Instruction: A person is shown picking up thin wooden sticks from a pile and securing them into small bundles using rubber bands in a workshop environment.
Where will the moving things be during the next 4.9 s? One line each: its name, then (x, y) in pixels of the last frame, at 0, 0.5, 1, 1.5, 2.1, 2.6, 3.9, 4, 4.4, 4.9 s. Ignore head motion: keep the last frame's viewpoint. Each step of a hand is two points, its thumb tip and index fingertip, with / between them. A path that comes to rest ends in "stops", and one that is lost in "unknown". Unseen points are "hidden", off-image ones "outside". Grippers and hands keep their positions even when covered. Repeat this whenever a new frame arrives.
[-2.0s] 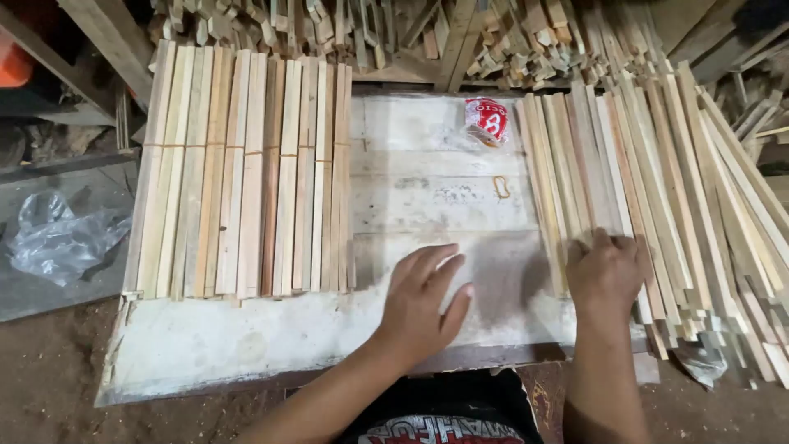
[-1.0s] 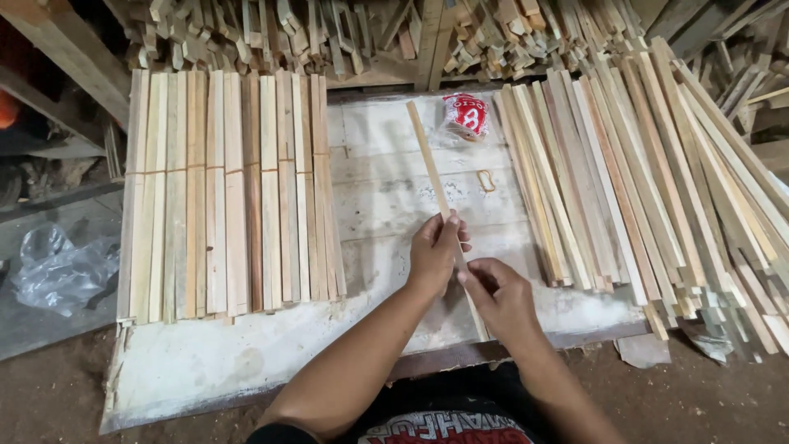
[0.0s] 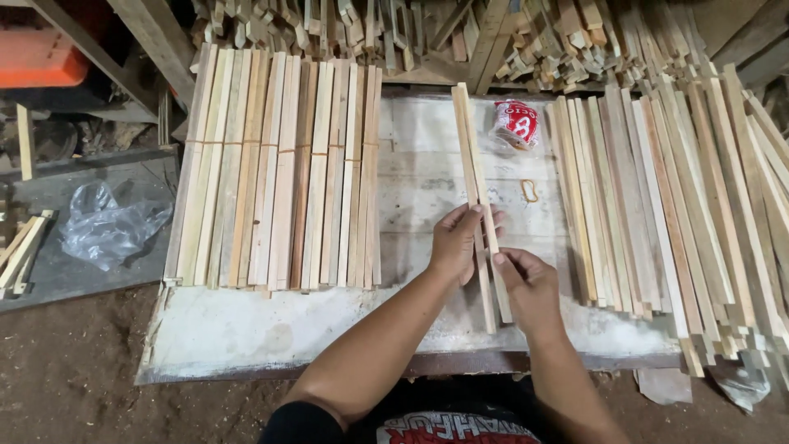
bundle of thin wooden sticks: (480, 207) (470, 205) (461, 215) (460, 203) (462, 200) (469, 208) (476, 217) (478, 215) (500, 227) (502, 232)
tan rubber band: (529, 190) (529, 190) (529, 190) (529, 190) (529, 190) (518, 203) (518, 206) (539, 179) (558, 100) (556, 123)
left hand: (484, 204)/(485, 202) (478, 204)/(477, 200) (467, 197)/(466, 196) (468, 194)/(472, 189) (464, 196)/(481, 208) (491, 207)/(486, 208) (493, 212)/(492, 223) (490, 212)/(494, 225) (508, 226)/(502, 247) (510, 232)/(510, 251)
right hand: (496, 254)/(492, 251) (471, 271)/(474, 252) (469, 346)/(492, 262) (469, 338)/(481, 272) (501, 243)/(502, 234) (525, 214)/(522, 211) (535, 208)/(542, 170) (547, 185)/(563, 151) (542, 105)/(562, 59) (553, 124)/(559, 97)

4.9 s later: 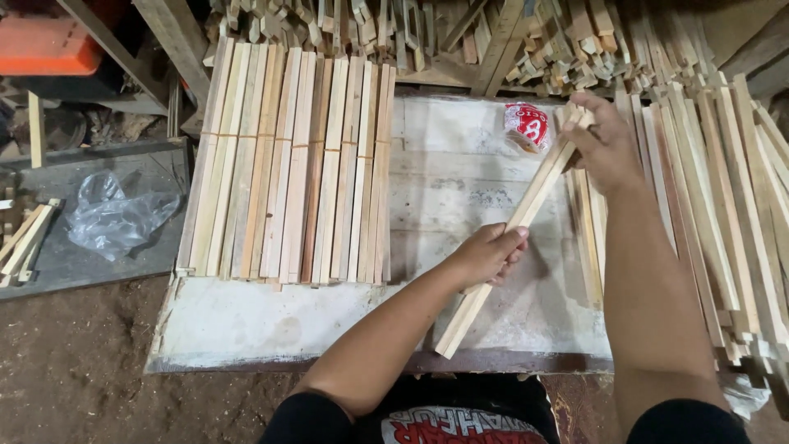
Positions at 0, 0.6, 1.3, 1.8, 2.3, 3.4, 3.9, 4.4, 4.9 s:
bundle of thin wooden sticks: (514, 231) (488, 206) (510, 219) (516, 231) (514, 216) (546, 160) (542, 168) (545, 172) (551, 184)
tan rubber band: (571, 125) (501, 141) (544, 129) (557, 143) (535, 155) (555, 140) (544, 158) (542, 166) (549, 181)
left hand: (523, 231)/(522, 250) (496, 201)/(505, 220) (521, 219)/(517, 242) (528, 229)/(521, 250) (520, 223)/(522, 242) (513, 220)/(518, 243) (514, 226)/(518, 248) (516, 229)/(520, 253) (520, 236)/(522, 260)
right hand: (568, 125)/(574, 99) (540, 130)/(566, 94) (536, 94)/(544, 76) (554, 108)/(553, 88) (558, 117)/(508, 141) (550, 144)/(525, 159) (559, 142)/(535, 155) (556, 168)/(523, 170) (555, 173)/(540, 170)

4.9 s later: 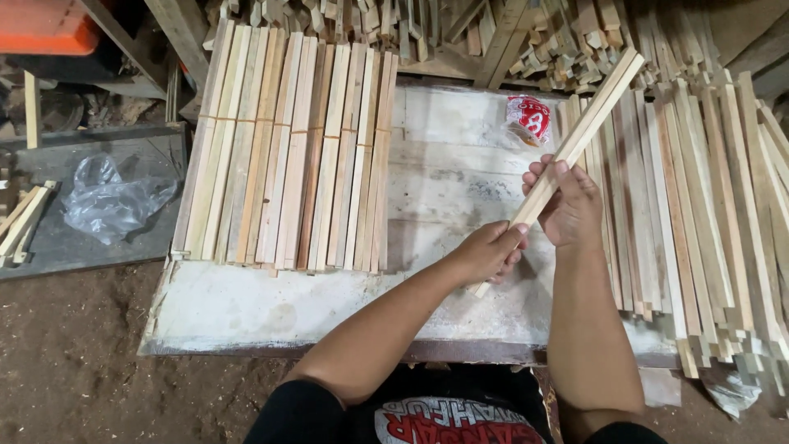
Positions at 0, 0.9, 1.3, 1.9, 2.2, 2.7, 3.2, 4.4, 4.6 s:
bundle of thin wooden sticks: (556, 173) (570, 181) (562, 190) (543, 172) (555, 183) (562, 183) (507, 185) (293, 162) (304, 158)
tan rubber band: (554, 169) (570, 179) (566, 185) (543, 170) (554, 178) (564, 176) (516, 169) (293, 132) (306, 130)
left hand: (523, 225)/(524, 250) (528, 237)/(530, 260) (532, 242)/(534, 262) (519, 228)/(526, 249) (527, 236)/(531, 257) (533, 237)/(534, 263) (457, 316)/(459, 299) (306, 278)/(296, 275) (312, 272)/(304, 278)
right hand: (560, 162)/(545, 159) (604, 156)/(570, 155) (570, 158)/(582, 172) (553, 168)/(547, 177) (539, 170)/(541, 166) (591, 156)/(580, 161) (528, 144)/(543, 144) (314, 118)/(329, 106) (326, 116)/(336, 104)

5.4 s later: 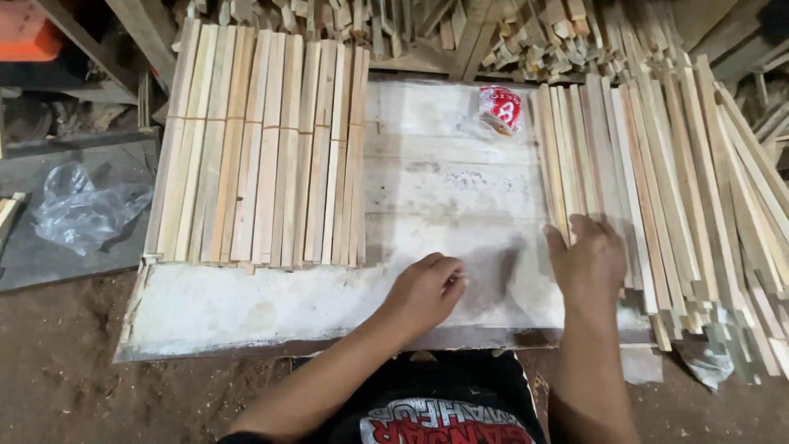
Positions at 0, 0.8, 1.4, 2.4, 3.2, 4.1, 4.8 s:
bundle of thin wooden sticks: hidden (564, 169) (448, 196) (455, 190) (438, 191) (439, 185) (440, 195)
left hand: (463, 279)/(461, 273) (523, 241)/(530, 235) (453, 178)/(454, 177) (456, 174)/(460, 172) (440, 161)/(443, 156) (440, 161)/(450, 159) (441, 165)/(450, 181)
right hand: (551, 235)/(571, 222) (561, 260)/(564, 256) (560, 252)/(577, 243) (473, 256)/(477, 253) (451, 294)/(466, 238) (450, 296)/(449, 270) (503, 135)/(502, 107)

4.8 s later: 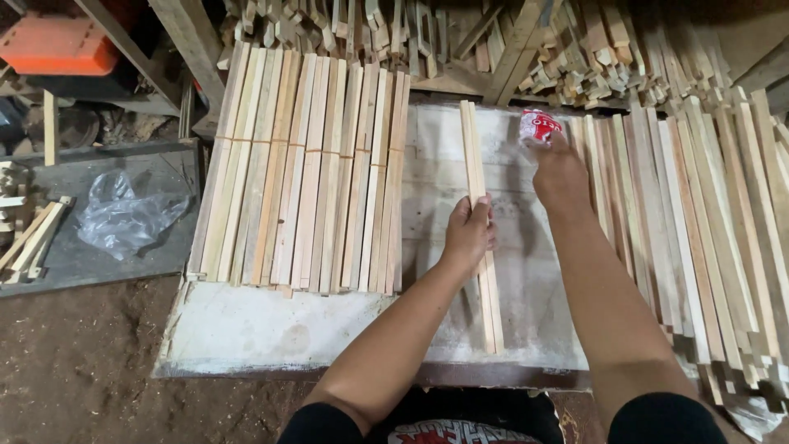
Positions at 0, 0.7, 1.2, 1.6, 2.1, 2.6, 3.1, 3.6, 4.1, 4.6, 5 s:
bundle of thin wooden sticks: (481, 226) (487, 231) (503, 241) (522, 250) (527, 261) (528, 267) (516, 249) (525, 253) (518, 252) (516, 251) (516, 245)
tan rubber band: hidden (518, 213) (535, 218) (591, 173) (587, 148) (589, 165) (540, 167) (561, 154) (541, 168) (535, 183) (532, 202)
left hand: (484, 196)/(492, 212) (519, 211)/(509, 212) (533, 228)/(526, 231) (535, 226)/(545, 246) (544, 240)/(553, 261) (545, 249)/(551, 267) (525, 222)/(538, 242) (540, 232)/(541, 255) (529, 227)/(539, 246) stops
right hand: (545, 165)/(545, 137) (533, 220)/(528, 215) (572, 219)/(556, 215) (595, 169)/(608, 145) (584, 148)/(582, 138) (586, 155)/(587, 144) (599, 162)/(618, 144) (557, 116)/(593, 76) (542, 138)/(523, 154) (550, 142)/(524, 155) (550, 160)/(532, 159)

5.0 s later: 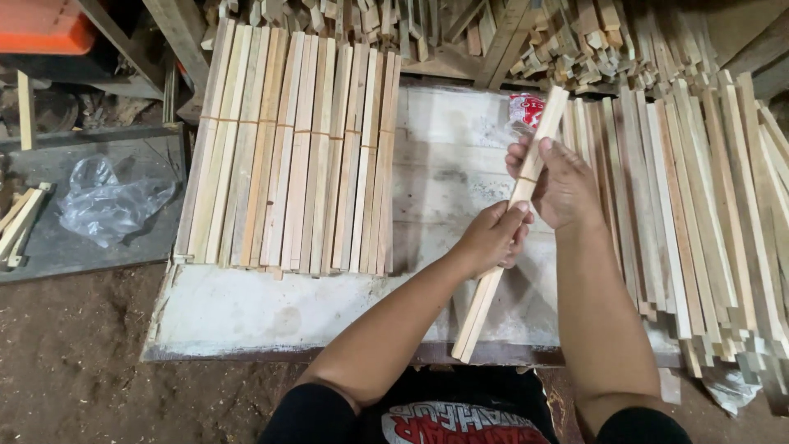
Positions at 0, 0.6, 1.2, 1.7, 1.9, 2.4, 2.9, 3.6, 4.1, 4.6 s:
bundle of thin wooden sticks: (510, 223) (541, 173) (537, 174) (540, 186) (547, 185) (535, 178) (351, 164) stops
tan rubber band: (526, 180) (552, 155) (534, 177) (535, 190) (542, 189) (530, 184) (353, 150) (348, 141) stops
left hand: (525, 202)/(532, 223) (526, 210)/(532, 230) (523, 210)/(525, 232) (528, 215)/(531, 241) (531, 221)/(531, 242) (494, 291)/(484, 272) (351, 281)/(330, 261) (349, 257)/(333, 248) (394, 283)/(381, 266) (514, 289)/(512, 272)
right hand: (544, 138)/(526, 138) (547, 155)/(530, 163) (534, 175)/(520, 178) (542, 176)/(539, 186) (549, 175)/(550, 189) (533, 171)/(532, 182) (353, 149)/(374, 134) (342, 142)/(356, 120) unknown

